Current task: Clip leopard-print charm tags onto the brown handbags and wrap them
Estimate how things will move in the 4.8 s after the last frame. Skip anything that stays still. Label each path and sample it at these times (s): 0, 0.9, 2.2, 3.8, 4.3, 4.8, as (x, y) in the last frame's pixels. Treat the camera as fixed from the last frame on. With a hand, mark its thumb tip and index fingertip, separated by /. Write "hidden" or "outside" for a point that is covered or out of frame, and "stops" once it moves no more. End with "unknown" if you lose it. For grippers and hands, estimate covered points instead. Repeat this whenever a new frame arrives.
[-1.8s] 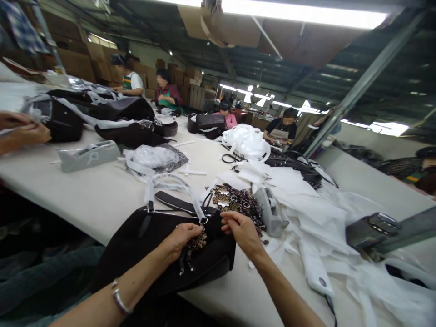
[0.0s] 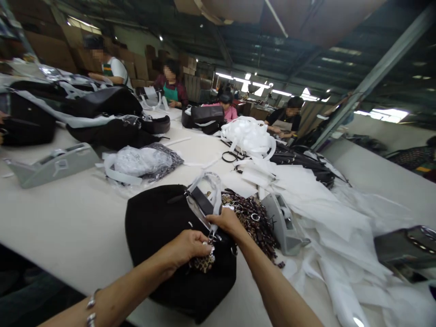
dark brown handbag: (178, 243) (171, 250) stops
leopard-print charm tag: (203, 261) (191, 271) (183, 280) (180, 259) (181, 262) (184, 265)
white wrapping sheet: (240, 185) (240, 185) (246, 192) hidden outside outside
left hand: (218, 248)/(210, 247) (198, 254)/(199, 259) (195, 272)/(190, 268) (191, 263)/(190, 256) (200, 260)/(201, 240) (195, 262)/(183, 232)
right hand: (210, 215)/(217, 218) (242, 194)/(243, 191) (256, 196)/(254, 191) unknown

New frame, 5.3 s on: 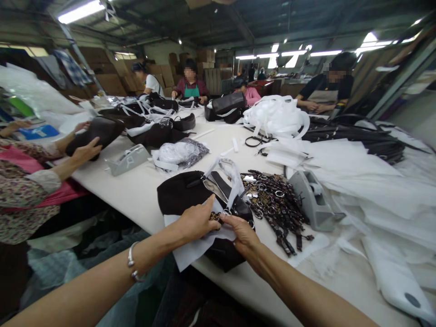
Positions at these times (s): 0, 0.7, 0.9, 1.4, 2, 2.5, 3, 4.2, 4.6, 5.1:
leopard-print charm tag: (215, 218) (212, 222) (215, 222) (210, 227) (205, 233) (205, 231) (205, 223) hidden (191, 238) (189, 239)
white wrapping sheet: (194, 242) (195, 239) (195, 244) (193, 254) (195, 250) (195, 248) (188, 242) (193, 248) stops
left hand: (218, 225)/(214, 197) (217, 207)/(209, 205) (216, 210)/(214, 213) (211, 226)/(215, 224) (214, 217)/(211, 216) (221, 221)/(211, 227) (217, 217)/(214, 221) (210, 218)/(215, 212) (213, 220)/(211, 221) (217, 220)/(216, 218)
right hand: (220, 216)/(221, 217) (222, 217)/(222, 217) (221, 217)/(221, 217) (221, 216)/(222, 221) (219, 221)/(219, 221) (218, 218)/(218, 219) (243, 238)/(238, 215) (214, 218)/(211, 207) (209, 227)/(209, 230) (208, 222)/(212, 210)

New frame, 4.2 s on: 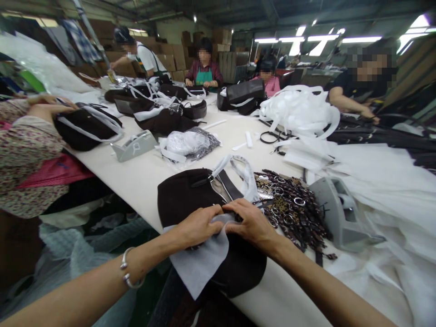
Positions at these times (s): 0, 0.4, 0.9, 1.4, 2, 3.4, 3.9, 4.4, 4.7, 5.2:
white wrapping sheet: (201, 257) (198, 262) (198, 259) (200, 253) (199, 252) (208, 241) (203, 242) (202, 242) (202, 245) (199, 252)
piece of clear tape: hidden hidden hidden hidden hidden hidden (379, 232) (377, 259) (334, 239) (216, 223)
left hand: (222, 224)/(227, 217) (225, 227)/(222, 227) (231, 229)/(228, 224) (228, 233)/(222, 227) (223, 233)/(222, 230) (221, 233)/(216, 233) (221, 233)/(215, 233) (220, 231)/(214, 230) (217, 232)/(213, 233) (214, 229)/(213, 232)
right hand: (226, 225)/(223, 211) (222, 239)/(221, 241) (220, 229)/(224, 216) (222, 222)/(230, 221) (231, 222)/(229, 222) (384, 225)/(379, 232) (388, 226)/(385, 233) (393, 261)/(397, 272) (340, 244)/(336, 237) (218, 223)/(220, 221)

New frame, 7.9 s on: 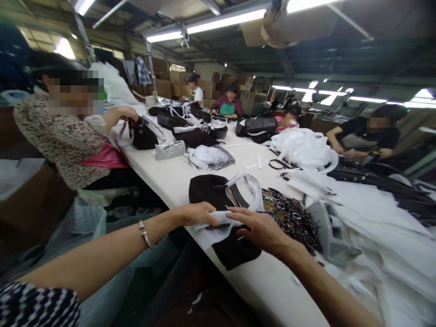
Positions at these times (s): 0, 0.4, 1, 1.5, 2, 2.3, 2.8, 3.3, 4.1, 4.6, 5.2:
leopard-print charm tag: hidden hidden hidden hidden hidden hidden hidden (217, 223) hidden hidden (228, 228)
white wrapping sheet: (213, 231) (201, 232) (201, 224) (207, 225) (218, 222) (219, 222) (225, 216) (217, 222) (220, 228) (219, 230) (226, 229)
piece of clear tape: hidden hidden hidden hidden (343, 226) (298, 229) (245, 218) hidden hidden hidden hidden
left hand: (218, 226)/(216, 225) (214, 225)/(213, 224) (204, 229)/(199, 226) (198, 228)/(206, 218) (209, 225)/(208, 226) (207, 225)/(207, 223) (206, 213)/(209, 206) (231, 213)/(232, 212) (230, 224)/(232, 225) (232, 226)/(233, 226) (238, 222)/(237, 221)
right hand: (239, 234)/(226, 217) (218, 224)/(218, 222) (213, 223)/(212, 214) (221, 227)/(220, 223) (346, 225)/(344, 229) (303, 229)/(300, 230) (249, 226)/(245, 215) (238, 222)/(232, 221) (239, 230)/(236, 232) (238, 240)/(239, 246) (271, 266)/(272, 270)

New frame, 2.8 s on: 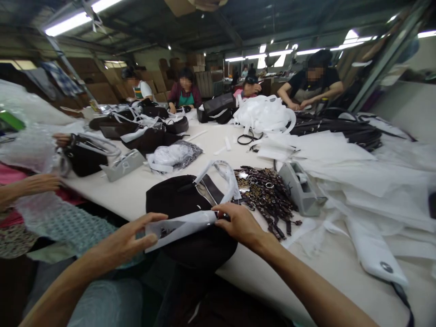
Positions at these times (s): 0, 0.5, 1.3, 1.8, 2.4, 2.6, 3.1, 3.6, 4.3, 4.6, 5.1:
leopard-print charm tag: hidden (183, 233) hidden hidden (200, 230) (200, 231) hidden hidden (216, 216) (217, 215) hidden
white wrapping sheet: (181, 227) (174, 238) (183, 241) (185, 243) (191, 238) (190, 236) (186, 224) stops
left hand: (159, 233)/(167, 219) (197, 215)/(200, 212) (203, 225)/(205, 225) (206, 225)/(208, 224) (209, 220)/(210, 218) (214, 218)/(214, 202) (231, 222)/(232, 219) (231, 210)/(231, 209) (222, 221)/(220, 212) (225, 216)/(221, 214) (219, 215)/(221, 217)
right hand: (218, 222)/(212, 211) (207, 222)/(201, 222) (210, 230)/(209, 232) (213, 239)/(216, 245) (247, 256)/(250, 258) (242, 233)/(244, 238) (231, 225)/(227, 216) (225, 213)/(222, 207) (233, 213)/(232, 217) (233, 213)/(233, 217) (232, 210)/(231, 214)

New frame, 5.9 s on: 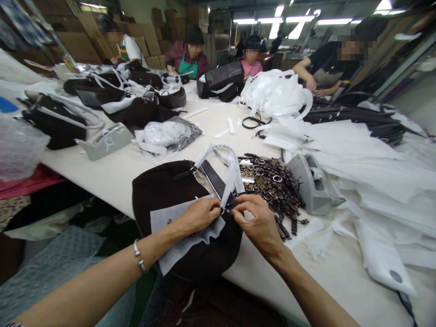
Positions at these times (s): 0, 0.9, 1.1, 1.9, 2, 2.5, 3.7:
leopard-print charm tag: hidden (202, 221) (202, 220) (204, 222) (205, 222) (206, 220) (194, 229)
left hand: (218, 210)/(221, 215) (215, 200)/(215, 205) (216, 198)/(216, 202) (206, 209)/(211, 212) (207, 209)/(211, 211) (207, 209)/(213, 212) (207, 215)/(212, 217)
right hand: (236, 210)/(236, 214) (226, 204)/(222, 201) (219, 206)/(217, 207) (226, 214)/(228, 219) (227, 214)/(228, 219) (223, 212)/(223, 216) (217, 216)/(217, 219)

